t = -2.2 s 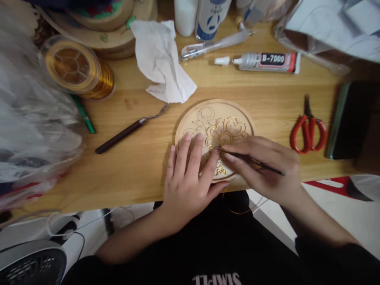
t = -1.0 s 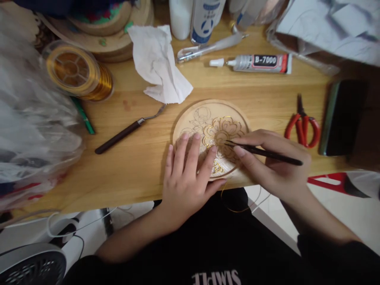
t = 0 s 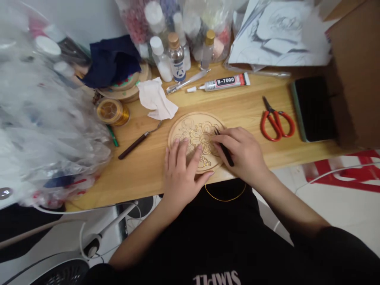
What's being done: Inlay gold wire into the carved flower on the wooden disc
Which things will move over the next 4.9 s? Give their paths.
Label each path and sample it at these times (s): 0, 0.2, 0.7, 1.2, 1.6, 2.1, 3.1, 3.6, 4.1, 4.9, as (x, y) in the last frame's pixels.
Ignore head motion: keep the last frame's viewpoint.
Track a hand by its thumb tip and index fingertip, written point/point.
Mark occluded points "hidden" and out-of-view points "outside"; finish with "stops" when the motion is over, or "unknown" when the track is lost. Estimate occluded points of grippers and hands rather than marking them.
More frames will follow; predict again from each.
black tweezers: (224, 148) (222, 149) (227, 149) (221, 145) (219, 145) (220, 145) (222, 144) (221, 145) (221, 145) (217, 141)

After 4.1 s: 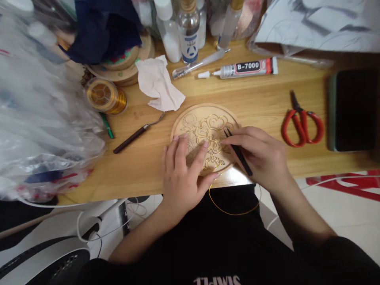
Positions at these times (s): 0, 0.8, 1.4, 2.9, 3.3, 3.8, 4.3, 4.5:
black tweezers: (238, 152) (234, 147) (226, 154) (233, 158) (279, 124) (293, 132) (293, 132) hidden
red-handled scissors: (300, 121) (300, 121) (300, 121) (300, 121) (299, 121) (297, 121) (343, 97) (312, 87)
left hand: (216, 171)/(207, 144) (220, 173)/(207, 144) (223, 176)/(206, 143) (221, 173)/(206, 143) (218, 168)/(205, 144) (217, 158)/(204, 135) stops
right hand: (235, 145)/(220, 146) (225, 142)/(219, 140) (216, 150)/(217, 137) (223, 149)/(224, 136) (281, 118)/(264, 117) (300, 124)/(307, 104) outside/(364, 87) (311, 91)/(285, 87)

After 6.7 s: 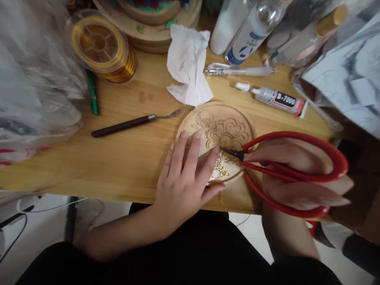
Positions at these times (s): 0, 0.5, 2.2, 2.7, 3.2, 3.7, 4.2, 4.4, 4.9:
black tweezers: (283, 162) (283, 162) (283, 162) (283, 162) (283, 162) (283, 162) (292, 162) outside (276, 181)
red-handled scissors: (282, 168) hidden hidden hidden hidden (309, 172) (307, 169) stops
left hand: (226, 184)/(216, 150) (225, 185)/(217, 151) (230, 208)/(216, 149) (227, 209)/(217, 150) (224, 203)/(216, 150) (220, 200)/(216, 150) (221, 201)/(215, 151) (221, 200)/(216, 151) (228, 203)/(217, 150)

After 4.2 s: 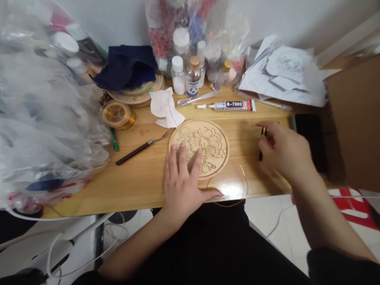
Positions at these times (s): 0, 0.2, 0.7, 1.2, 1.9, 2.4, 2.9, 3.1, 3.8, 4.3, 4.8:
black tweezers: (262, 143) (311, 145) (238, 155) (221, 159) (221, 159) (221, 160) (223, 158) (223, 159) (224, 157) (247, 144) (251, 147)
strand of gold wire: (236, 203) (236, 203) hidden hidden hidden hidden hidden hidden hidden hidden (243, 164)
left hand: (219, 192)/(199, 152) (220, 192)/(200, 151) (223, 190)/(200, 151) (223, 191)/(200, 150) (222, 188)/(200, 150) (224, 193)/(200, 150) (225, 192)/(200, 151) (224, 191)/(200, 150) (223, 192)/(197, 147) (221, 192)/(195, 148) (214, 179)/(191, 148)
right hand: (261, 138)/(256, 126) (282, 131)/(276, 124) (224, 150)/(210, 141) (213, 158)/(206, 150) (214, 158)/(207, 154) (213, 158)/(208, 156) (216, 156)/(210, 153) (216, 157)/(210, 153) (218, 156)/(213, 151) (236, 147)/(236, 140) (290, 132)/(285, 126)

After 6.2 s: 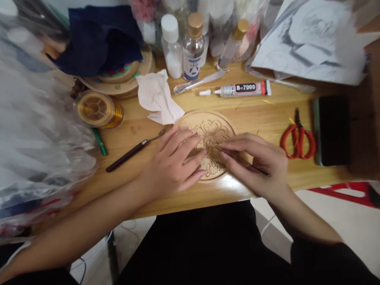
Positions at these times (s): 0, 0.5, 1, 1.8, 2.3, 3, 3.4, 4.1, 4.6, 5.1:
black tweezers: (242, 160) (234, 162) (235, 162) (231, 162) (230, 162) (229, 162) (229, 161) (230, 149) (230, 147) (233, 150)
right hand: (223, 156)/(219, 150) (217, 158)/(213, 154) (217, 157)/(213, 154) (214, 157)/(211, 152) (215, 159)/(210, 153) (214, 160)/(208, 154) (214, 160)/(208, 153) (216, 154)/(207, 152) stops

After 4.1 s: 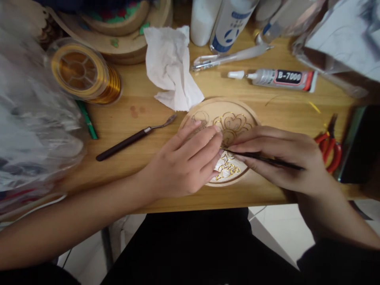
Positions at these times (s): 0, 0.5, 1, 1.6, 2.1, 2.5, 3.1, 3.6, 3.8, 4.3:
black tweezers: (262, 158) (262, 156) (263, 159) (271, 157) (279, 158) (289, 154) (296, 151) (297, 151) stops
left hand: (218, 166)/(218, 152) (217, 164)/(217, 153) (217, 164)/(219, 157) (215, 162)/(219, 152) (214, 167)/(223, 147) (218, 176)/(224, 149) (219, 175)/(226, 149) (216, 172)/(226, 150) stops
right hand: (239, 159)/(229, 156) (240, 160)/(232, 156) (237, 160)/(231, 156) (242, 157)/(238, 151) (247, 156)/(243, 152) (254, 150)/(253, 146) (258, 147)/(259, 143) (259, 151)/(261, 146) (261, 148)/(262, 145) (263, 148)/(262, 145)

